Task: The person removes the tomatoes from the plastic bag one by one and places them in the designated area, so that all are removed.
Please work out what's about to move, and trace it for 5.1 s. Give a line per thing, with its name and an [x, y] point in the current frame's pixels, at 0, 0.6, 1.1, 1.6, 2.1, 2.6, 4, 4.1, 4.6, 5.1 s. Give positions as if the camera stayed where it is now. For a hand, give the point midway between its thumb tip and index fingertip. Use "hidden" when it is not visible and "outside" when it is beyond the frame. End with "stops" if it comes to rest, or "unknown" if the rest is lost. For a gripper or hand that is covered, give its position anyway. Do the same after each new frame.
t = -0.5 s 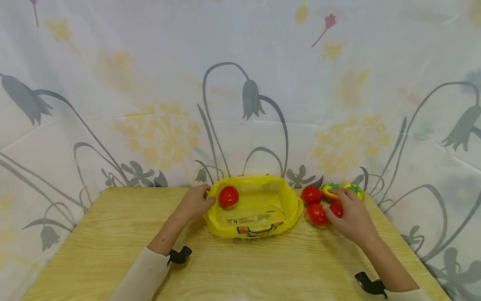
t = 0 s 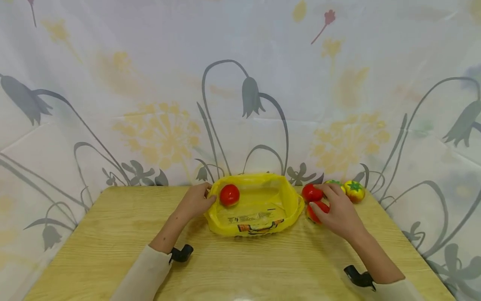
right hand: [313, 196] [295, 192] [280, 191] [265, 192] [252, 192] [242, 194] [227, 195] [227, 196] stops

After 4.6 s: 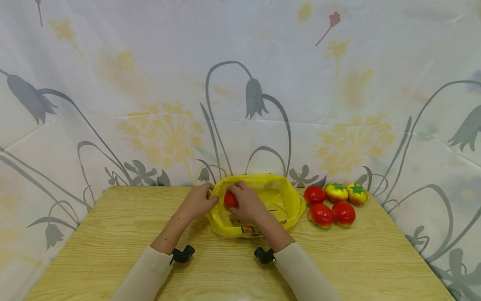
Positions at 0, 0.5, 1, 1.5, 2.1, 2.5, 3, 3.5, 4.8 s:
red tomato: [232, 199] [233, 199] [236, 200] [238, 201] [242, 201] [246, 203] [256, 202] [266, 205] [299, 210]
right hand: [230, 199] [232, 199] [235, 199] [236, 200] [240, 201] [244, 203] [253, 204] [263, 206] [297, 211]

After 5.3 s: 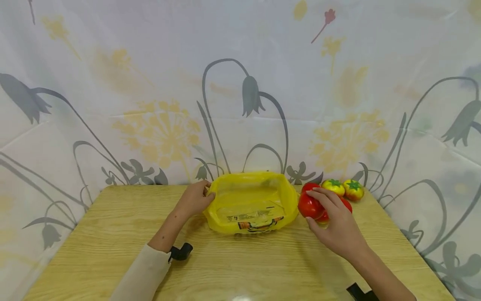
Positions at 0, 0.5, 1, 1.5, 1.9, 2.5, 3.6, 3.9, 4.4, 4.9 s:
red tomato: [311, 205] [322, 201] [334, 196] [346, 195] [353, 196] [362, 199] [364, 206] stops
right hand: [308, 206] [318, 201] [332, 197] [342, 196] [350, 196] [360, 198] [363, 204] stops

